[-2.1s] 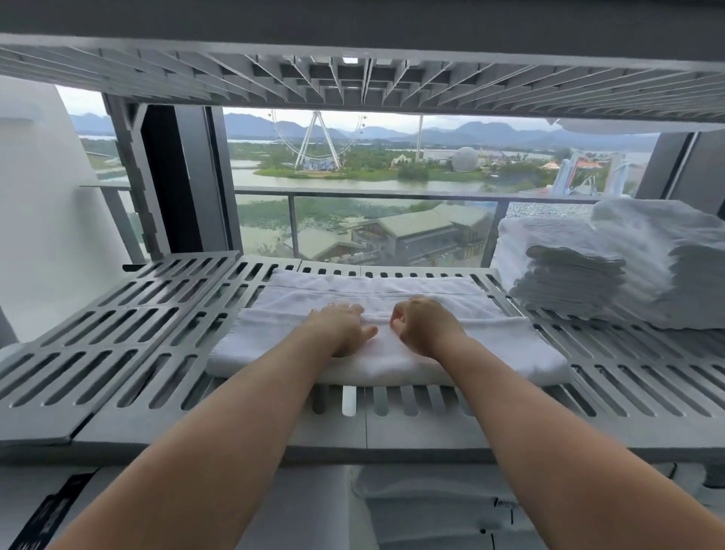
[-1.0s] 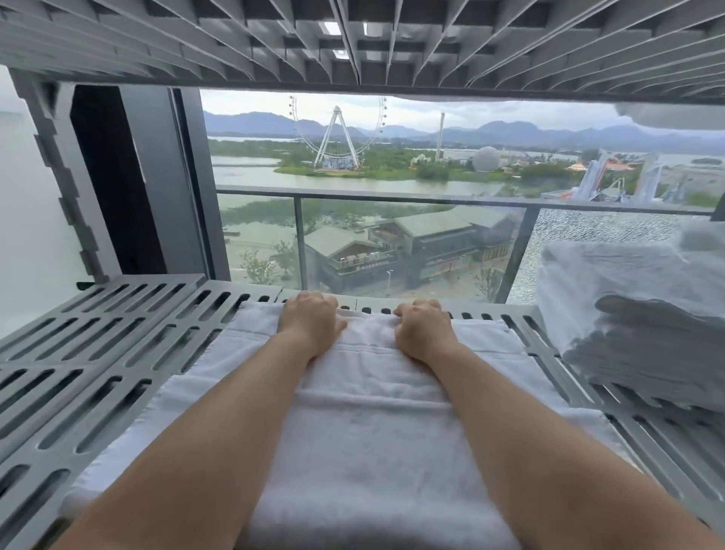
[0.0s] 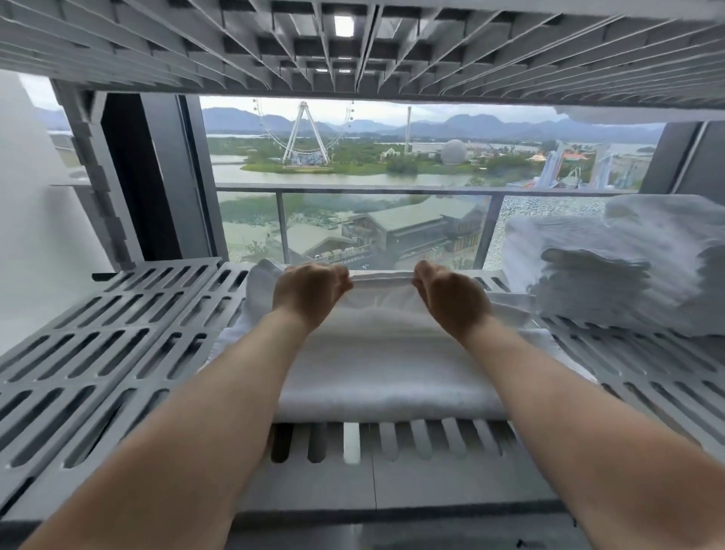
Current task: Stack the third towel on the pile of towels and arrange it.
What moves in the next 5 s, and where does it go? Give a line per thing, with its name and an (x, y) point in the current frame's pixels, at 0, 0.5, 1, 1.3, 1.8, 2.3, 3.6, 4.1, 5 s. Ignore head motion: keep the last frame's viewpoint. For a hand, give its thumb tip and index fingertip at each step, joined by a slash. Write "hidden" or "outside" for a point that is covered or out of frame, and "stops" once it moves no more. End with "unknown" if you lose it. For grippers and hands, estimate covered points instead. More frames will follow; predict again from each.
white towel: (383, 346) (393, 369) (395, 372) (398, 372) (394, 372) (399, 376) (368, 375) (378, 374) (375, 374)
left hand: (350, 278)/(342, 278) (352, 330)/(328, 325) (324, 366)/(329, 365) (305, 377)/(329, 371) (308, 396)/(322, 393) (365, 358)/(325, 390) (566, 384)/(560, 379) (569, 389)/(564, 372) (579, 395)/(578, 389)
right hand: (416, 275)/(427, 276) (428, 329)/(458, 327) (459, 366)/(458, 362) (486, 377)/(470, 363) (494, 384)/(484, 381) (485, 350)/(499, 384) (588, 378)/(569, 352) (588, 371)/(575, 354) (576, 368)/(565, 354)

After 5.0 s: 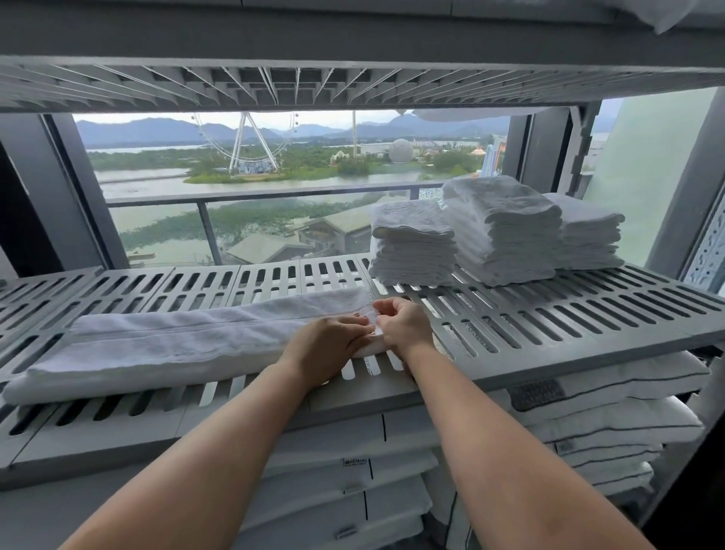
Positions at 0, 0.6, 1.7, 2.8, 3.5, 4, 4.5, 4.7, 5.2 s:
white towel: (204, 342) (232, 335) (189, 344) (197, 345) (228, 340) (224, 343) (218, 342) stops
left hand: (367, 335)/(373, 332) (260, 348)/(254, 331) (47, 346)/(67, 338) (38, 311)/(63, 299) (184, 345)/(180, 318) (89, 356)/(79, 341) (105, 357)/(75, 337) (111, 359)/(75, 346) (110, 338)/(106, 315)
right hand: (379, 318)/(373, 308) (361, 315)/(345, 315) (17, 355)/(36, 354) (71, 312)/(93, 334) (209, 338)/(228, 313) (194, 340)/(210, 317) (196, 340)/(215, 316) stops

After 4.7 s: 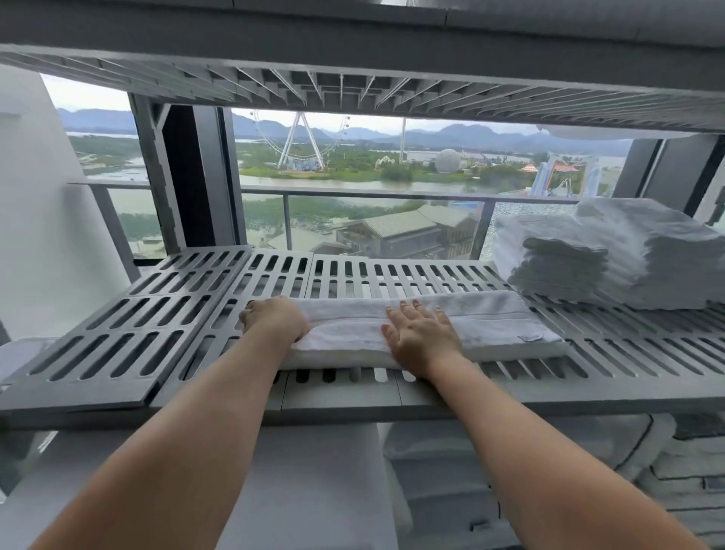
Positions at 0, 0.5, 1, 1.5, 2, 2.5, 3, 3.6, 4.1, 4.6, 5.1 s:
white towel: (397, 329) (395, 327) (414, 328) (470, 321) (502, 311) (493, 323) (483, 324) (480, 328) (484, 324) (490, 328) (477, 323)
left hand: (306, 328)/(271, 312) (311, 310)/(303, 289) (336, 270)/(343, 257) (457, 257)/(448, 239) (483, 270)/(483, 245) (504, 301)/(490, 286) (512, 306)/(479, 284) (496, 306)/(475, 285) (503, 310)/(485, 302) (498, 326)/(497, 304) (498, 327)/(464, 307)
right hand: (386, 322)/(391, 302) (384, 323)/(391, 303) (394, 316)/(400, 305) (495, 264)/(480, 265) (520, 290)/(504, 286) (530, 295)/(531, 299) (535, 298)/(522, 301) (513, 303)/(504, 289) (524, 312)/(499, 287) (531, 317)/(515, 307) (514, 321)/(522, 335)

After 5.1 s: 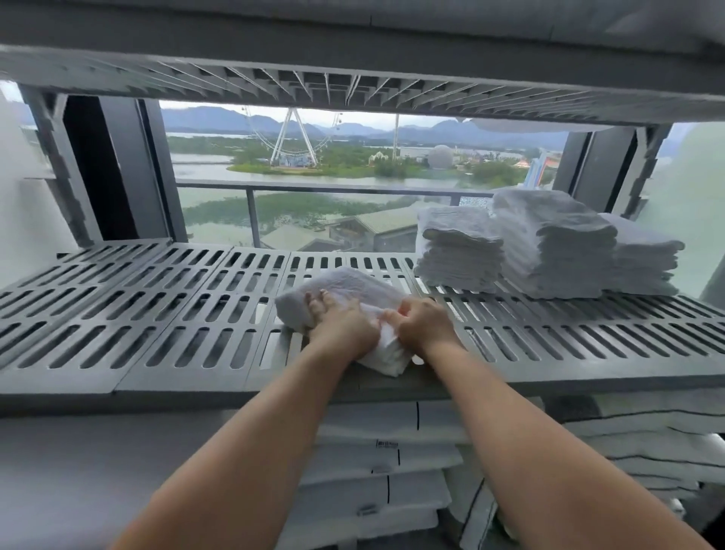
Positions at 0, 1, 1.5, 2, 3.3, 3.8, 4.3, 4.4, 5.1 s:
white towel: (353, 312) (361, 322) (369, 325) (486, 269) (681, 192) (647, 200) (627, 213) (626, 210) (654, 206)
left hand: (370, 315)/(347, 296) (373, 340)/(355, 309) (372, 347)/(354, 308) (490, 303)/(468, 248) (681, 210)/(659, 176) (656, 211)/(629, 190) (639, 223)/(605, 220) (640, 221)/(606, 218) (666, 211)/(653, 203)
right hand: (386, 309)/(397, 323) (387, 327)/(402, 303) (396, 330)/(408, 301) (525, 286)/(540, 253) outside (683, 202)/(688, 184) (657, 220)/(663, 210) (658, 219)/(664, 210) (692, 214)/(692, 209)

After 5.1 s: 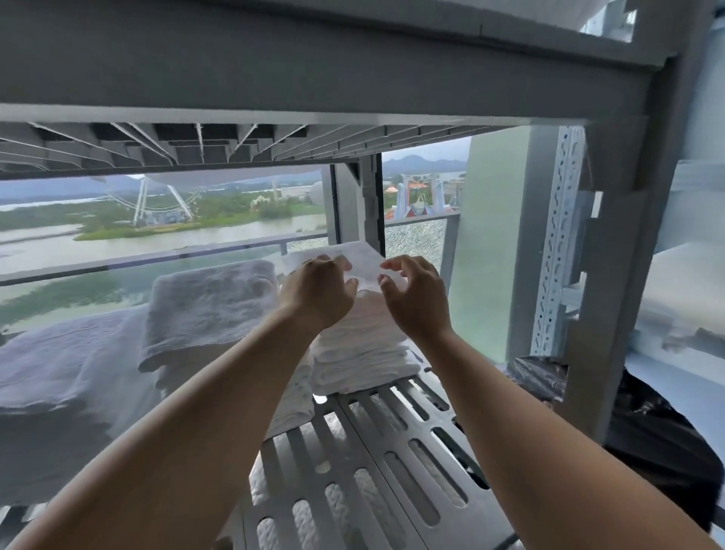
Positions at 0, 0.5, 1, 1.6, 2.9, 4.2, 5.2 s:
white towel: (346, 270) (366, 285) (352, 282) (346, 285) (348, 279) stops
tall stack of white towels: (210, 335) (210, 335) (210, 335) (210, 335) (210, 335) (241, 355) (242, 351)
left hand: (356, 276)/(348, 264) (384, 252)/(373, 254) (382, 267)/(365, 263) (378, 270)/(367, 264) (155, 295)/(157, 310) (168, 335)/(207, 347) (179, 348)/(218, 360)
right hand: (384, 276)/(386, 267) (431, 282)/(406, 296) (418, 304)/(392, 321) (417, 295)/(391, 310) (206, 317)/(206, 310) (220, 320)/(214, 309) (214, 368)/(233, 340)

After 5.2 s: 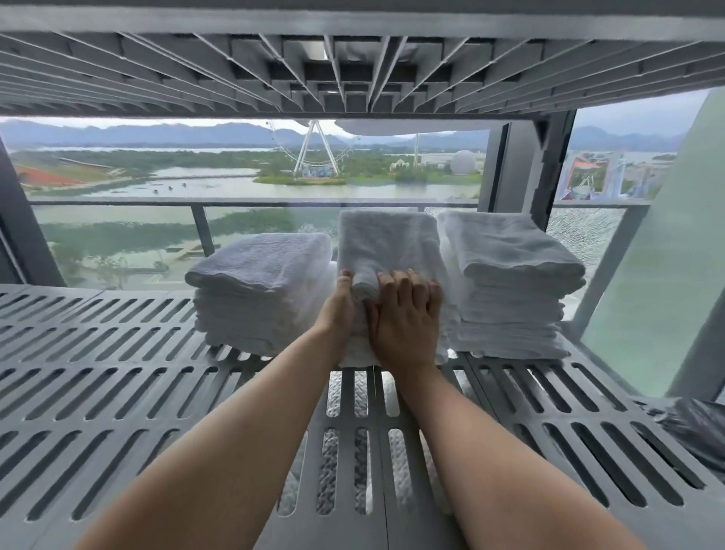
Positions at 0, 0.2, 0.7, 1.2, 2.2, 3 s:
short stack of white towels: (263, 291) (263, 291) (263, 291) (263, 291) (279, 298) (284, 294)
left hand: (349, 271)/(373, 290) (342, 276)/(360, 298) (201, 246)/(206, 253) (198, 248)/(208, 265) (239, 246)/(273, 272) (265, 254)/(275, 249)
right hand: (372, 295)/(389, 277) (376, 290)/(390, 274) (336, 220)/(342, 217) (323, 219)/(351, 230) (257, 269)/(269, 262) (254, 288)/(273, 280)

